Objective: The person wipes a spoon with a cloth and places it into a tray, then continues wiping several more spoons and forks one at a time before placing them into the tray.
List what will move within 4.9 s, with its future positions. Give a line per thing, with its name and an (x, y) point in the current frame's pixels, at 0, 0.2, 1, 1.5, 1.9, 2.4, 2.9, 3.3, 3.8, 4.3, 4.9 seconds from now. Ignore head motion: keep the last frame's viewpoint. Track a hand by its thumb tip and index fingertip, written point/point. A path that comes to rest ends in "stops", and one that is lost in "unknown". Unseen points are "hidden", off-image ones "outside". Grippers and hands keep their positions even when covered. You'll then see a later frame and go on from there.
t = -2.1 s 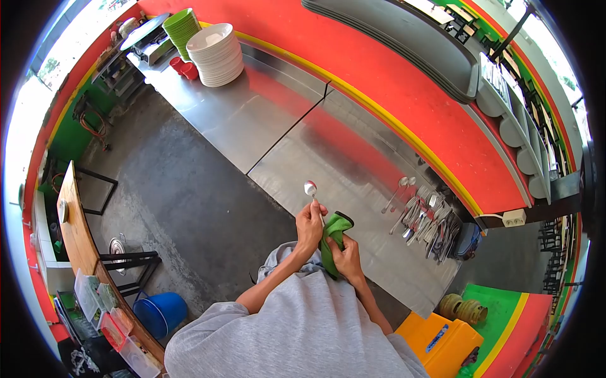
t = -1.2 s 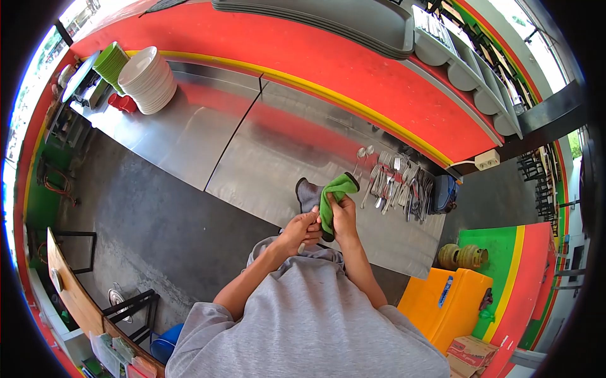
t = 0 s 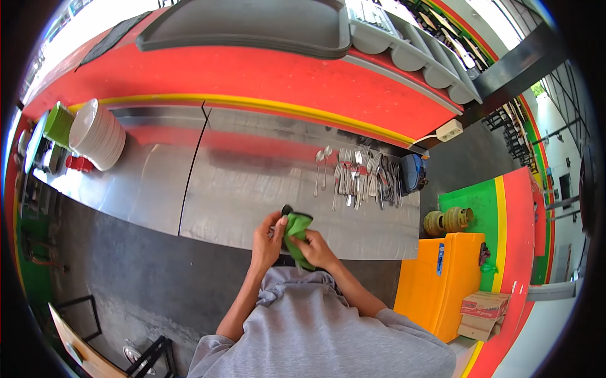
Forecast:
green and grey cloth: (297, 236) (303, 237) (344, 228) (407, 186) (462, 109) (451, 76) (430, 70) (423, 63) (422, 63) (397, 147) (355, 207)
long metal spoon: (283, 222) (291, 206) (332, 181) (411, 115) (453, 66) (427, 43) (412, 32) (407, 34) (415, 37) hidden hidden
left hand: (283, 217)/(284, 220) (290, 198)/(294, 207) (332, 147)/(329, 138) (419, 82)/(412, 72) (438, 34)/(437, 35) (400, 26)/(405, 26) (395, 28)/(395, 24) (395, 27)/(395, 24) (421, 9)/(423, 2) (326, 176)/(318, 172) (317, 192)/(312, 194)
right hand: (293, 236)/(292, 239) (297, 237)/(297, 241) (339, 230)/(343, 223) (405, 182)/(411, 180) (464, 102)/(464, 103) (451, 67)/(451, 66) (429, 50)/(429, 47) (425, 45)/(425, 44) (427, 41)/(427, 44) (410, 139)/(402, 138) (365, 199)/(359, 198)

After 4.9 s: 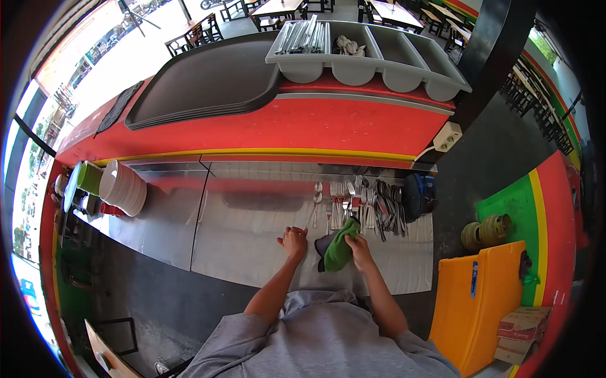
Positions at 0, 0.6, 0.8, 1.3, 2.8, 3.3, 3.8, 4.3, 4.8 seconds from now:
green and grey cloth: (338, 246) (312, 249) (309, 250) (310, 247) (312, 245) (308, 247) stops
long metal spoon: (312, 214) (310, 227) (308, 230) (306, 271) (310, 269) (305, 269) stops
left hand: (305, 231)/(301, 233) (304, 254)/(304, 257) (304, 256)/(304, 258) (305, 272)/(306, 278) (314, 274)/(316, 282) (303, 273)/(306, 282) (299, 276)/(303, 287) (304, 281)/(306, 289) (305, 275)/(305, 281)
right hand: (347, 237)/(343, 236) (307, 249)/(308, 249) (306, 246)/(310, 249) (308, 243)/(310, 245) (310, 243)/(310, 246) (307, 245)/(308, 248) stops

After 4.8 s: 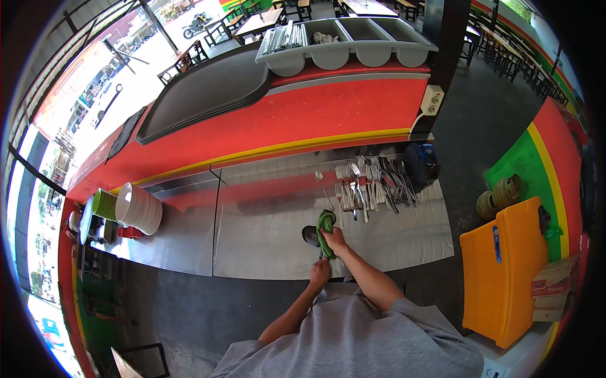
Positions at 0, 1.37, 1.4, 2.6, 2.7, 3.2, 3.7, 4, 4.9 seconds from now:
green and grey cloth: (323, 232) (324, 233) (324, 233) (324, 229) (324, 229) (324, 229) (324, 230) (326, 235) (306, 309)
left hand: (325, 258)/(326, 265) (323, 252)/(330, 264) (323, 253)/(330, 264) (322, 241)/(328, 252) (323, 244)/(329, 255) (323, 247)/(329, 258) (326, 251)/(332, 264) (329, 260)/(335, 273) (298, 333)/(305, 340)
right hand: (320, 228)/(321, 233) (322, 229)/(321, 234) (322, 229)/(322, 234) (320, 226)/(322, 230) (321, 225)/(322, 230) (321, 226)/(321, 231) (321, 227)/(321, 230) (323, 233)/(325, 238) (303, 304)/(301, 307)

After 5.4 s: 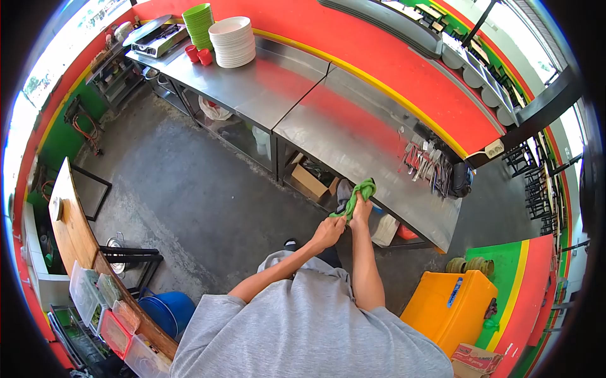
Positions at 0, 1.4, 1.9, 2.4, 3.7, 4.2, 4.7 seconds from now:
green and grey cloth: (355, 198) (382, 194) (404, 170) (431, 168) (434, 180) (430, 193) (431, 191)
long metal spoon: hidden (368, 186) (404, 147) (431, 143) (427, 182) (418, 201) (428, 186)
left hand: (345, 216)/(338, 231) (356, 184)/(352, 190) (404, 139)/(398, 148) (431, 129)/(428, 136) (430, 178)/(429, 186) (418, 204)/(413, 216) (422, 199)/(420, 212)
right hand: (358, 190)/(355, 192) (380, 193)/(375, 197) (402, 166)/(398, 172) (431, 164)/(427, 167) (443, 181)/(435, 178) (437, 188)/(431, 189) (428, 189)/(424, 194)

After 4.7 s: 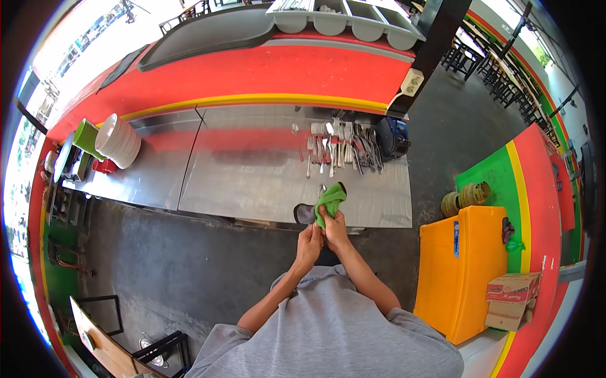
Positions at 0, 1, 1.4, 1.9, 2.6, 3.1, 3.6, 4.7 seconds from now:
green and grey cloth: (327, 204) (347, 131) (314, 133) (310, 138) (334, 28) (343, 6) (341, 7) (298, 158)
long metal spoon: (320, 200) (337, 111) (300, 115) (299, 102) (321, 14) (326, 1) (325, 4) hidden
left hand: (317, 222)/(324, 235) (313, 120)/(313, 131) (296, 102)/(304, 111) (293, 85)/(299, 95) (321, 3)/outside outside outside/(322, 1) (292, 138)/(290, 141)
right hand: (321, 206)/(319, 212) (340, 132)/(338, 131) (307, 136)/(310, 139) (307, 130)/(309, 130) (319, 29)/(331, 31) (330, 7)/(343, 6) (329, 5)/(341, 8) (302, 143)/(302, 151)

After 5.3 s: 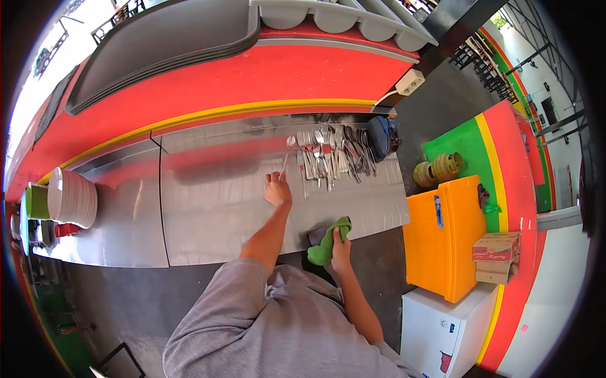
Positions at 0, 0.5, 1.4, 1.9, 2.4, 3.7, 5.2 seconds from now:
green and grey cloth: (328, 242) (301, 235) (268, 233) (274, 228) (274, 226) (240, 231) (239, 235)
long metal spoon: (285, 161) (265, 187) (261, 210) (261, 248) (263, 245) (248, 208) (242, 212)
left hand: (284, 174)/(279, 176) (265, 203)/(262, 209) (254, 235)/(256, 233) (259, 249)/(262, 252) (262, 249)/(263, 251) (252, 239)/(255, 243) (243, 246)/(252, 250)
right hand: (337, 228)/(330, 233) (327, 218)/(310, 218) (258, 227)/(259, 224) (267, 215)/(268, 215) (266, 214)/(266, 215) (249, 222)/(250, 221) (244, 233)/(242, 233)

